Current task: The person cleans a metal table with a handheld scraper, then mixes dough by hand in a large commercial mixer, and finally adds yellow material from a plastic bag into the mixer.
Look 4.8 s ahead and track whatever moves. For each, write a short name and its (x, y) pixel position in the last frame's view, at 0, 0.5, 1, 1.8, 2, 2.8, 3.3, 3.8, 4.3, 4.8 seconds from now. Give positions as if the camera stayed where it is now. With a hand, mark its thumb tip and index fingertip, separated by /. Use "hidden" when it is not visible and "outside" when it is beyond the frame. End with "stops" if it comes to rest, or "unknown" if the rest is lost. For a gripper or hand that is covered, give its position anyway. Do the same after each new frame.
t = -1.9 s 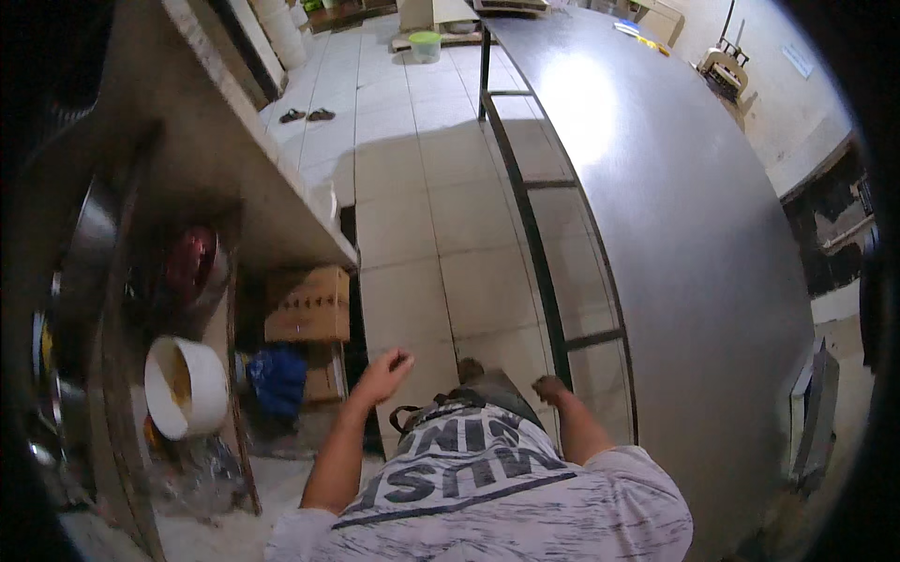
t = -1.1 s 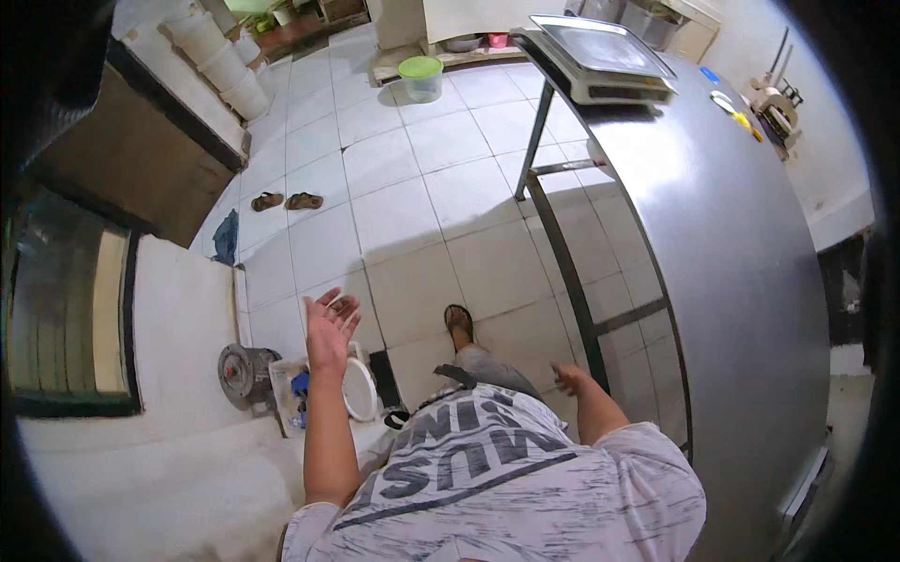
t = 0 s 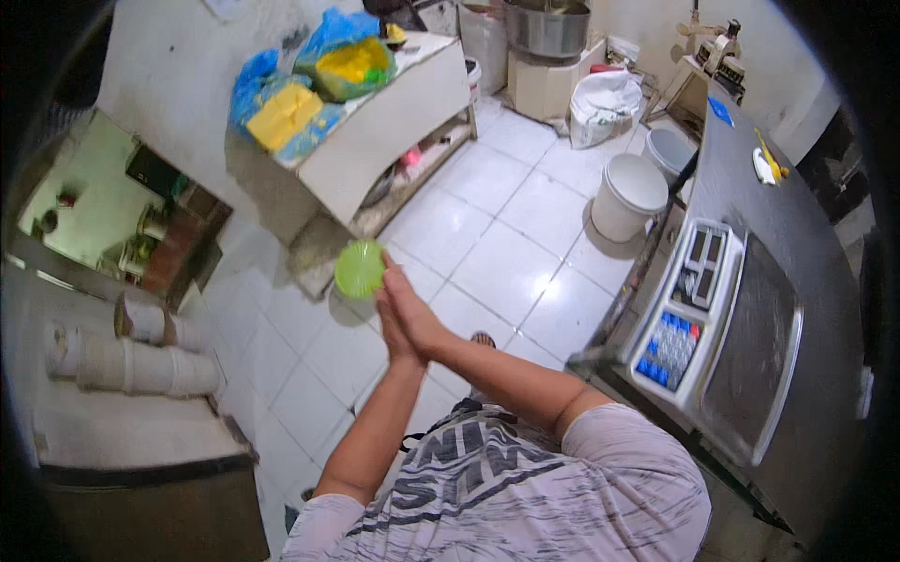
large mass of pale dough: hidden hidden (536, 15) (536, 15) (536, 15) (537, 32) (536, 39) (539, 45) (539, 34) (537, 37)
left hand: (382, 297)/(397, 277) (415, 96)/(423, 103) (448, 46)/(449, 52) (442, 50)/(432, 47) (443, 56)/(423, 56) (436, 68)/(416, 66) stops
right hand: (395, 277)/(390, 257) (426, 80)/(418, 93) (473, 66)/(473, 77) (538, 25)/(543, 30) (546, 20)/(549, 24) (529, 32)/(532, 37) (537, 45)/(539, 48) (537, 42)/(543, 50) (538, 34)/(541, 36) (538, 40)/(540, 42)

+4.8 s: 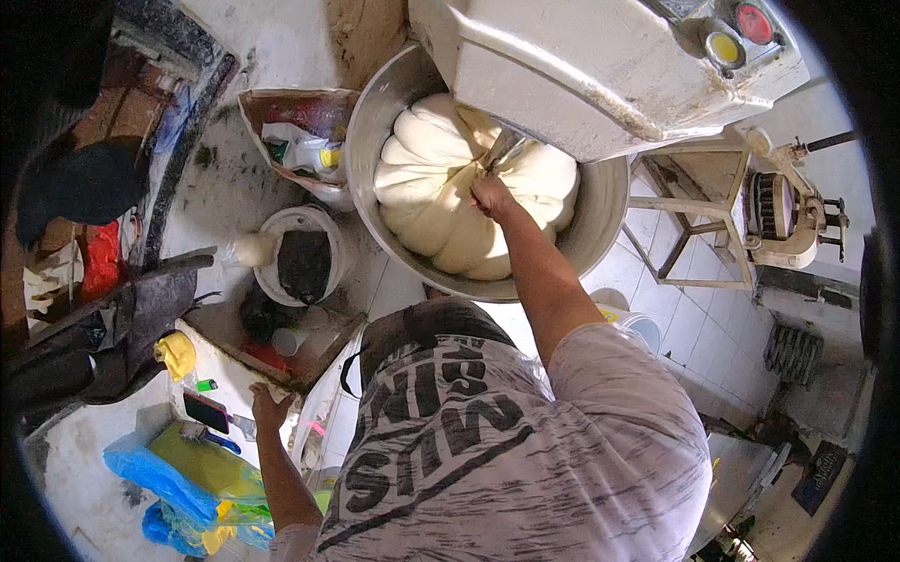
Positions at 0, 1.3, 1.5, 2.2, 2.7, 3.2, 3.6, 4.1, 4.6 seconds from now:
right hand: (475, 194)/(479, 200) (518, 162)/(509, 156) (444, 182)/(445, 171) (487, 412)/(498, 409) outside outside outside outside outside

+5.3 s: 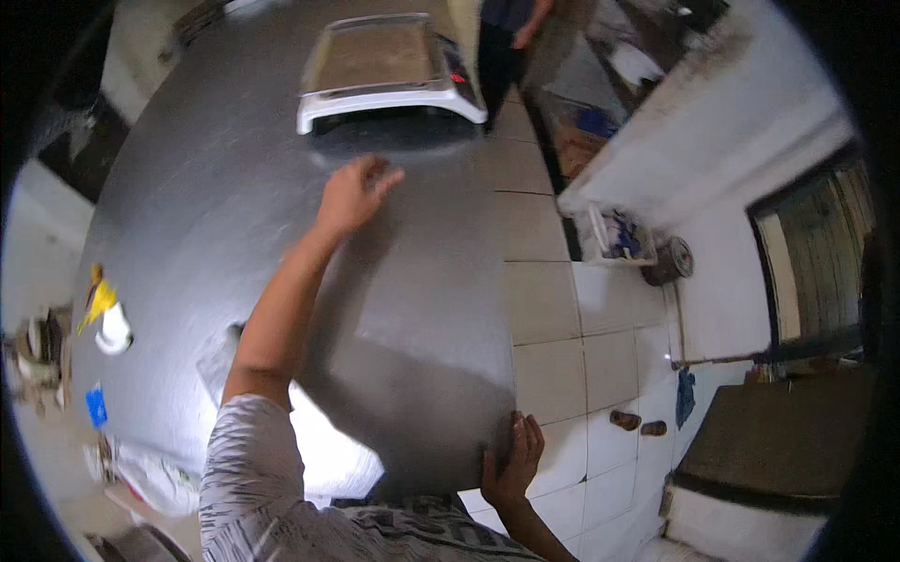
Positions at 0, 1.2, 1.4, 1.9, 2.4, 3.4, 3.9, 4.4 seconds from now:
wooden-handled brush with yellow bristles: (94, 281) (94, 281) (94, 281) (92, 285) (82, 256) (428, 427) (522, 436) (361, 425)
left hand: (392, 181)/(373, 166) (312, 372)/(294, 335) (163, 438)/(147, 425) (130, 407)/(118, 392) (132, 412)/(122, 396) (131, 406)/(125, 394) (129, 397)/(121, 385) (128, 400)/(119, 387)
right hand: (489, 450)/(517, 422) (511, 430)/(541, 403) (424, 358)/(430, 330) (90, 278)/(89, 274) (81, 268)/(79, 261) (401, 411)/(411, 403) (470, 427)/(477, 427) (390, 446)/(395, 436)

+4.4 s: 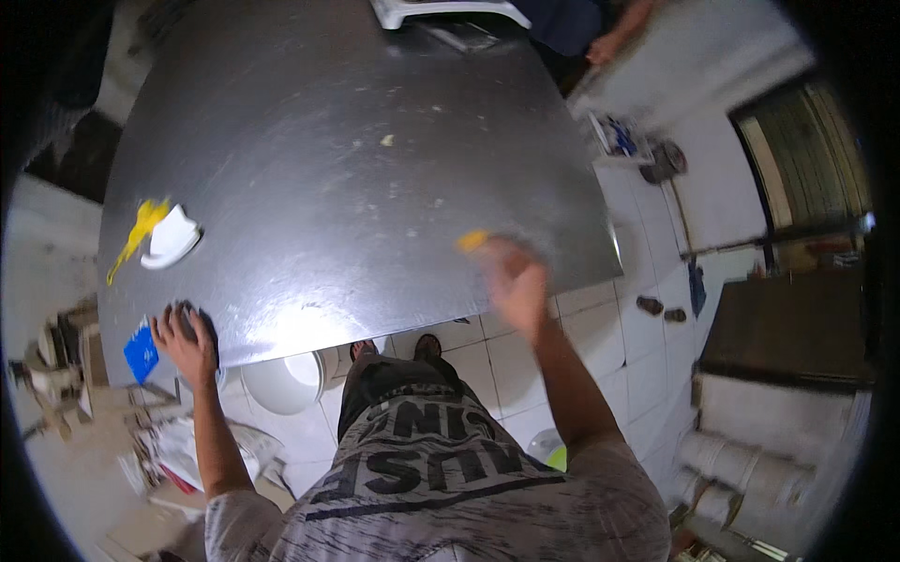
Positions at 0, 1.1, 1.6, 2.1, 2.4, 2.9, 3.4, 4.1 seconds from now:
wooden-handled brush with yellow bristles: (485, 244) (121, 184) (174, 154) (384, 172) (537, 70) (376, 183) (335, 49) (164, 186)
right hand: (523, 246)/(521, 242) (127, 189)/(130, 185) (176, 151)/(181, 154) (428, 148)/(433, 142) (524, 70)/(531, 72) (415, 102)/(416, 107) (319, 66)/(326, 70) (172, 183)/(172, 181)

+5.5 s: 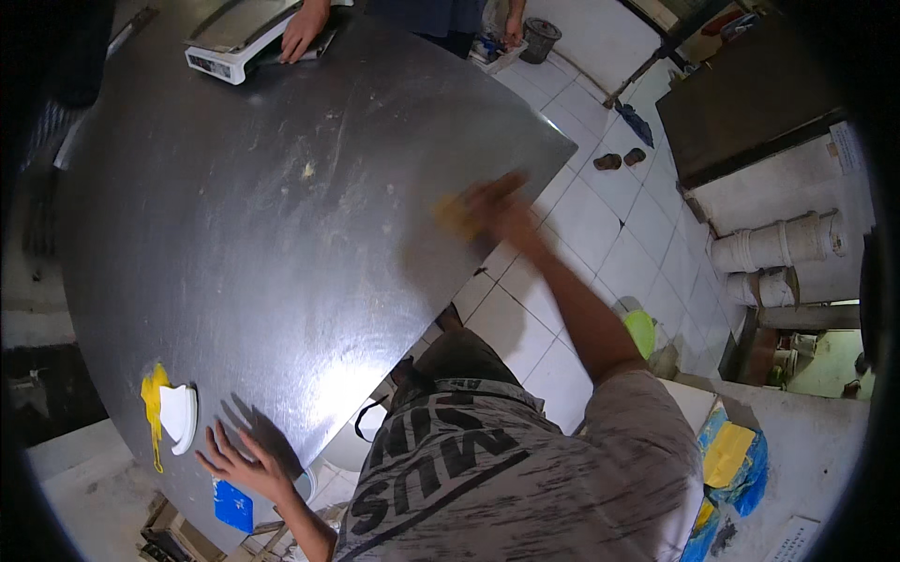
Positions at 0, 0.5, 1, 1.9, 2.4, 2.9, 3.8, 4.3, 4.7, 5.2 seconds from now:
wooden-handled brush with yellow bristles: (475, 202) (481, 50) (342, 99) (210, 157) (173, 371) (254, 489) (420, 228) (531, 72) (384, 60) (252, 105)
left hand: (239, 434)/(217, 424) (266, 418)/(243, 412) (271, 421)/(248, 422) (277, 412)/(250, 410) (276, 411)/(242, 419) (279, 477)/(238, 473) (272, 463)/(236, 462) (291, 397)/(254, 402) stops
right hand: (495, 191)/(498, 186) (465, 103)/(464, 99) (371, 63)/(374, 71) (225, 151)/(234, 156) (206, 341)/(197, 350) (258, 406)/(266, 405) (424, 216)/(427, 212) (504, 106)/(498, 110) (381, 87)/(383, 94) (263, 120)/(267, 115)

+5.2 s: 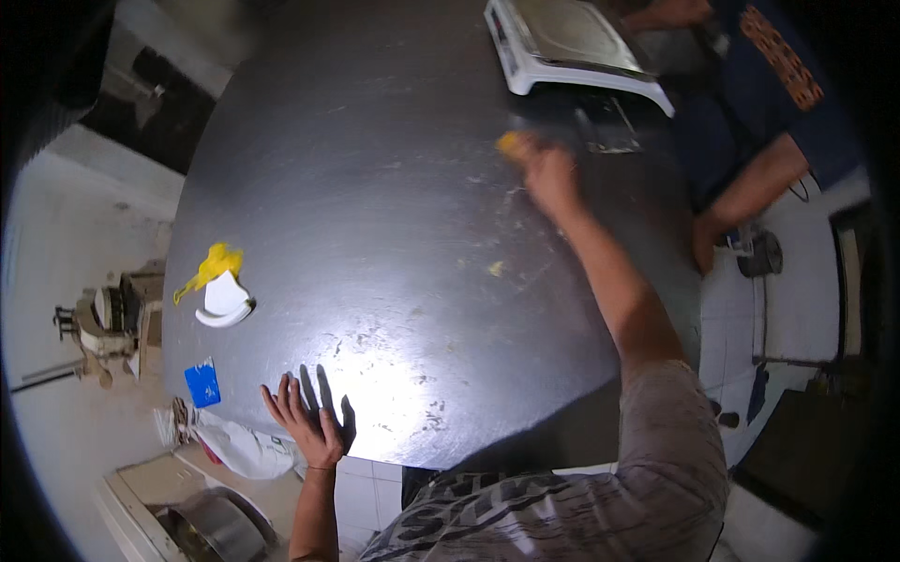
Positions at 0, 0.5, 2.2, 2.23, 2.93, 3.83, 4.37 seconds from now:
wooden-handled brush with yellow bristles: (517, 145) (343, 97) (642, 283) (680, 238) (270, 268) (225, 320) (225, 320)
left hand: (323, 409)/(296, 380) (334, 408)/(298, 377) (318, 402)/(287, 378) (319, 402)/(289, 377) (326, 396)/(289, 373) outside outside
right hand: (515, 154)/(523, 149) (355, 96)/(358, 95) (632, 276)/(625, 259) (650, 243)/(644, 231) (288, 243)/(298, 239) (289, 498)/(266, 491) (223, 530)/(215, 523)

